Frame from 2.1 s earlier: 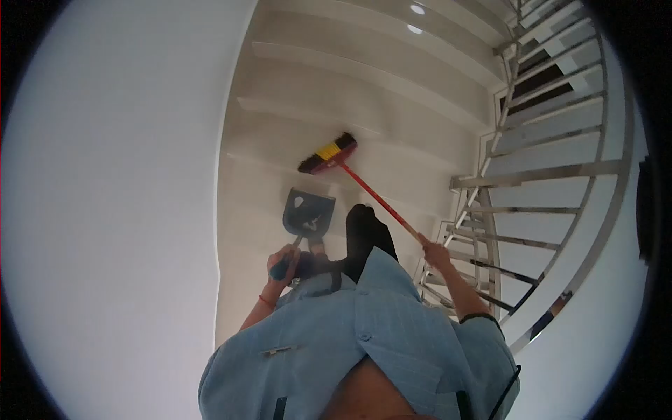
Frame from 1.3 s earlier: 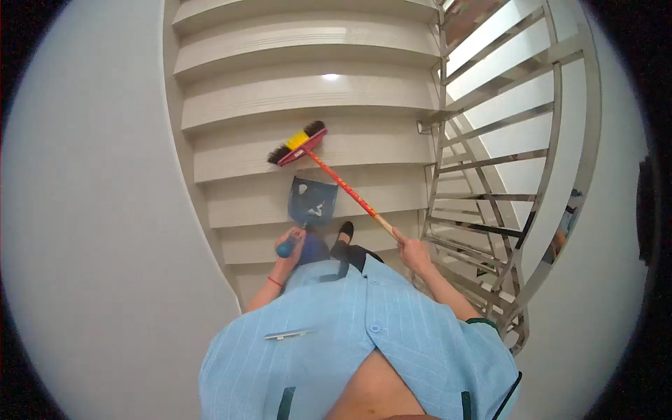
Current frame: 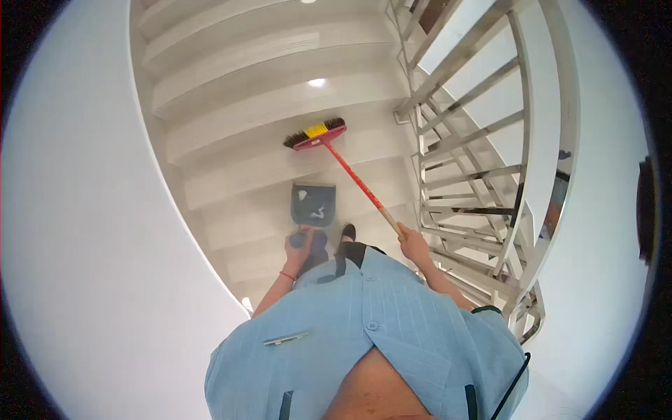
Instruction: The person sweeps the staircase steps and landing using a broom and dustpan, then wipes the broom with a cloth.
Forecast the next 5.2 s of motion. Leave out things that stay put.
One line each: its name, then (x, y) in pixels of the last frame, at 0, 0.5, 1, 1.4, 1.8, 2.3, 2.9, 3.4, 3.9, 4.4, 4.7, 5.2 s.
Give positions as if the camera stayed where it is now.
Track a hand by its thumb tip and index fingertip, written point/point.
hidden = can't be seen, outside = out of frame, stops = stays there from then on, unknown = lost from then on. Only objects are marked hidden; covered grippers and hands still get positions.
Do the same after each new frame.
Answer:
red and yellow broom: (319, 138) (367, 151) (410, 126) (378, 124) (373, 118) (364, 133) (338, 178) (236, 239) (212, 256) (296, 216) (336, 191) (332, 247)
blue long-handled dustpan: (313, 206) (337, 193) (345, 191) (344, 189) (344, 189) (340, 186) (311, 225) (266, 292) (253, 297) (266, 284) (297, 272) (324, 267)
dark blue cloth: (317, 243) (346, 227) (345, 226) (344, 225) (341, 225) (338, 225) (311, 266) (282, 318) (277, 327) (269, 312) (294, 304) (323, 295)
left hand: (310, 232)/(309, 230) (338, 218)/(337, 217) (340, 214)/(336, 216) (338, 215)/(335, 216) (333, 217)/(332, 215) (332, 212)/(331, 216) (301, 260)/(301, 258) (276, 314)/(275, 312) (272, 325)/(271, 324) (265, 305)/(265, 304) (288, 295)/(288, 294) (320, 288)/(319, 287)
right hand: (402, 237)/(400, 223) (427, 259)/(426, 242) (432, 232)/(436, 216) (427, 236)/(428, 219) (415, 220)/(417, 202) (403, 243)/(405, 224) (391, 286)/(391, 270) (354, 278)/(344, 267) (279, 241)/(269, 237) (379, 272)/(375, 261) (386, 278)/(388, 265) (380, 340)/(382, 327)

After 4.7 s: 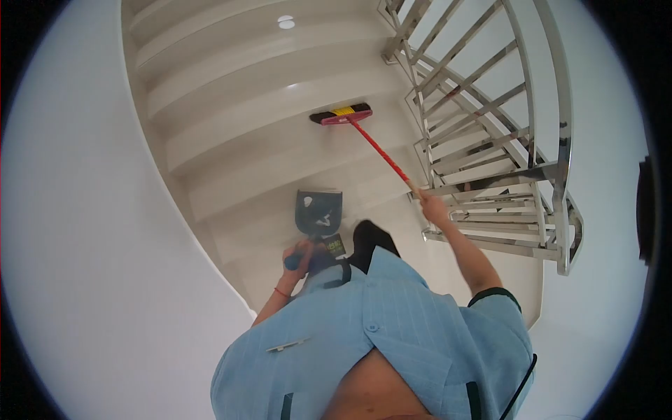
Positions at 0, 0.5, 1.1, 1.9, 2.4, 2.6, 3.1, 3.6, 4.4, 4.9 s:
red and yellow broom: (345, 115) (353, 178) (420, 129) (337, 180) (277, 290) (267, 280) (357, 222) (422, 166) (430, 225) (447, 217)
blue long-handled dustpan: (318, 212) (350, 201) (375, 194) (350, 216) (357, 301) (343, 310) (342, 292) (367, 264) (394, 261) (397, 256)
dark blue cloth: (320, 258) (356, 239) (371, 232) (357, 261) (385, 329) (376, 337) (359, 328) (361, 311) (382, 297) (381, 287)
left hand: (312, 246)/(311, 246) (350, 229)/(349, 228) (364, 218)/(361, 220) (348, 253)/(348, 253) (377, 330)/(375, 331) (367, 335)/(365, 336) (352, 323)/(350, 324) (356, 304)/(355, 305) (380, 287)/(377, 287) (382, 278)/(380, 277)
right hand: (423, 205)/(420, 189) (438, 283)/(436, 266) (450, 223)/(451, 211) (452, 255)/(451, 249) (385, 249)/(370, 247) (351, 243)/(336, 242) (457, 249)/(451, 241) (453, 246)/(452, 238) (453, 300)/(450, 294) (429, 264)/(428, 265)

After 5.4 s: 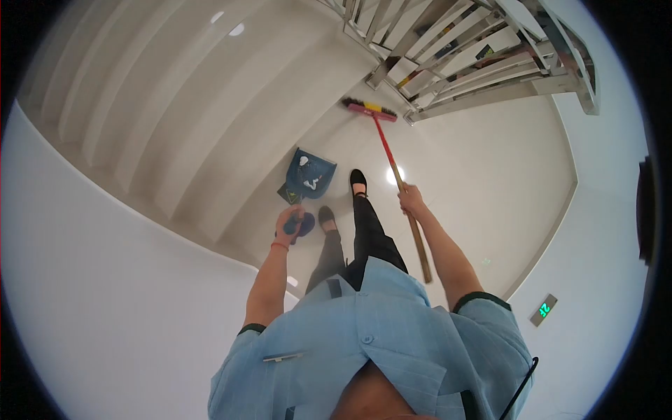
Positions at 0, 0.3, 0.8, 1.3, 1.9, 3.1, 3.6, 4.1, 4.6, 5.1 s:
red and yellow broom: (372, 110) (347, 131) (340, 146) (287, 195) (380, 240) (278, 259) (290, 243) (310, 255) (330, 231) (364, 238)
blue long-handled dustpan: (311, 174) (310, 178) (294, 191) (281, 215) (308, 243) hidden (298, 201) (298, 215) (299, 214) (319, 221)
dark blue cloth: (306, 224) (306, 225) (295, 244) (283, 255) (289, 267) hidden (286, 184) (277, 204) (279, 211) (298, 221)
left hand: (300, 210)/(299, 210) (302, 214)/(299, 208) (291, 232)/(290, 232) (277, 247)/(279, 247) (289, 260)/(290, 260) unknown
right hand: (399, 193)/(398, 190) (384, 210)/(382, 206) (389, 223)/(390, 223) (339, 241)/(340, 242) (370, 291)/(370, 293) (218, 236)/(214, 235) (214, 232)/(211, 231) (244, 263)/(240, 264) (278, 262)/(277, 264) (306, 277)/(307, 278)

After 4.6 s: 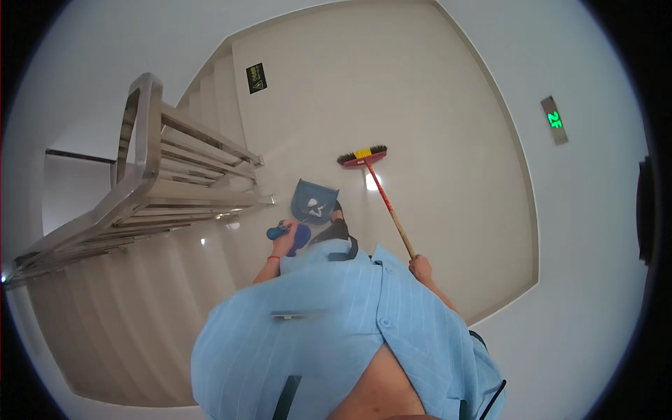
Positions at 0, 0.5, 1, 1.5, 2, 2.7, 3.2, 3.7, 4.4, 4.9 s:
red and yellow broom: (363, 159) (374, 100) (388, 20) (359, 34) (405, 11) outside outside outside outside outside
blue long-handled dustpan: (314, 203) (319, 165) (344, 94) (342, 83) (330, 33) outside outside outside (275, 0) (265, 15)
dark blue cloth: (301, 236) (310, 202) (344, 126) (335, 101) (320, 57) (310, 6) outside outside (288, 2) (283, 14)
left hand: (296, 225)/(296, 225) (305, 189)/(305, 192) (337, 119)/(334, 116) (329, 90)/(328, 96) (312, 48)/(314, 52) (306, 1)/(306, 3) outside outside (279, 2)/(280, 5) (278, 17)/(273, 19)
right hand: (411, 262)/(415, 264) (442, 211)/(445, 210) (430, 74)/(428, 74) (457, 93)/(449, 92) (442, 72)/(443, 73) (412, 23)/(414, 26) outside outside outside outside

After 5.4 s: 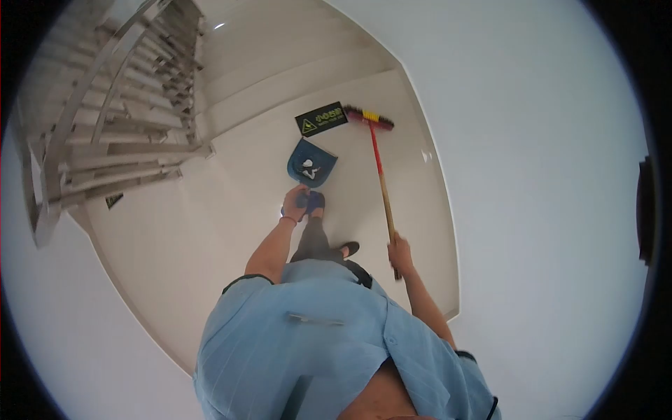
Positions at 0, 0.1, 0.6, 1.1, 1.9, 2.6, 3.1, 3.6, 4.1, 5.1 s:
red and yellow broom: (370, 119) (348, 133) (266, 91) (247, 160) (160, 226) (172, 246) (176, 281) (204, 263) (241, 289) (381, 103)
blue long-handled dustpan: (312, 164) (305, 163) (262, 174) (255, 193) (255, 239) (256, 269) (261, 268) (266, 274) (276, 281) (288, 192)
dark blue cloth: (315, 202) (310, 200) (276, 212) (273, 218) (299, 257) (292, 277) (299, 273) (301, 270) (314, 275) (301, 226)
left hand: (308, 196)/(308, 189) (303, 195)/(302, 187) (269, 205)/(266, 200) (264, 215)/(261, 212) (287, 262)/(290, 261) (281, 282)/(284, 279) (288, 277)/(292, 277) (295, 274)/(292, 273) (297, 274)/(293, 273) (286, 223)/(282, 224)
right hand: (391, 242)/(393, 230) (396, 263)/(398, 249) (370, 211)/(370, 190) (410, 224)/(401, 204) (251, 207)/(242, 200) (273, 217)/(259, 213) (260, 231)/(244, 229) (311, 210)/(295, 206) (381, 224)/(364, 216) (435, 158)/(434, 165)

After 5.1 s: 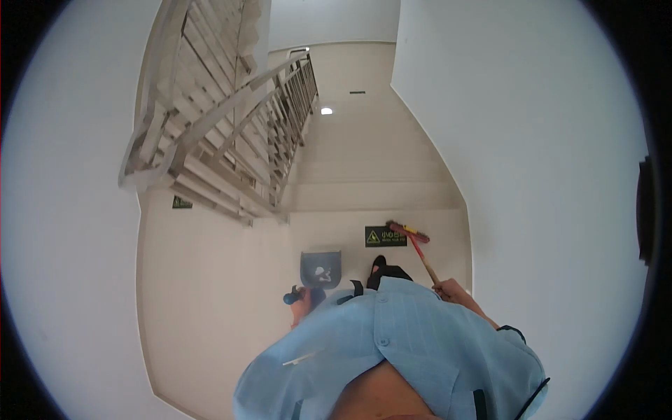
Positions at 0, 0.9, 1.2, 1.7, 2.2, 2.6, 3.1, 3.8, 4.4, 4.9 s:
red and yellow broom: (408, 232) (404, 184) (392, 166) (382, 134) (398, 123) (387, 99) (391, 112) (431, 110) (404, 109) (402, 115)
blue long-handled dustpan: (320, 270) (323, 153) (317, 131) (316, 101) (343, 88) (345, 57) (362, 65) (391, 80) (387, 85) (385, 97)
dark blue cloth: (317, 297) (311, 181) (308, 153) (309, 118) (327, 98) (329, 64) (351, 73) (369, 71) (372, 69) (371, 81)
left hand: (308, 289)/(305, 289) (303, 171)/(302, 175) (302, 143)/(301, 146) (306, 109)/(306, 112) (324, 90)/(324, 92) (328, 58)/(328, 58) (352, 68)/(353, 69) (375, 68)/(374, 70) (379, 67)/(379, 68) (376, 81)/(377, 83)
right hand: (434, 285)/(433, 290) (435, 219)/(434, 224) (413, 193)/(415, 198) (403, 168)/(400, 170) (405, 144)/(403, 145) (388, 113)/(386, 112) (383, 125)/(381, 125) (398, 118)/(395, 119) (357, 104)/(354, 103) (354, 103)/(351, 102)

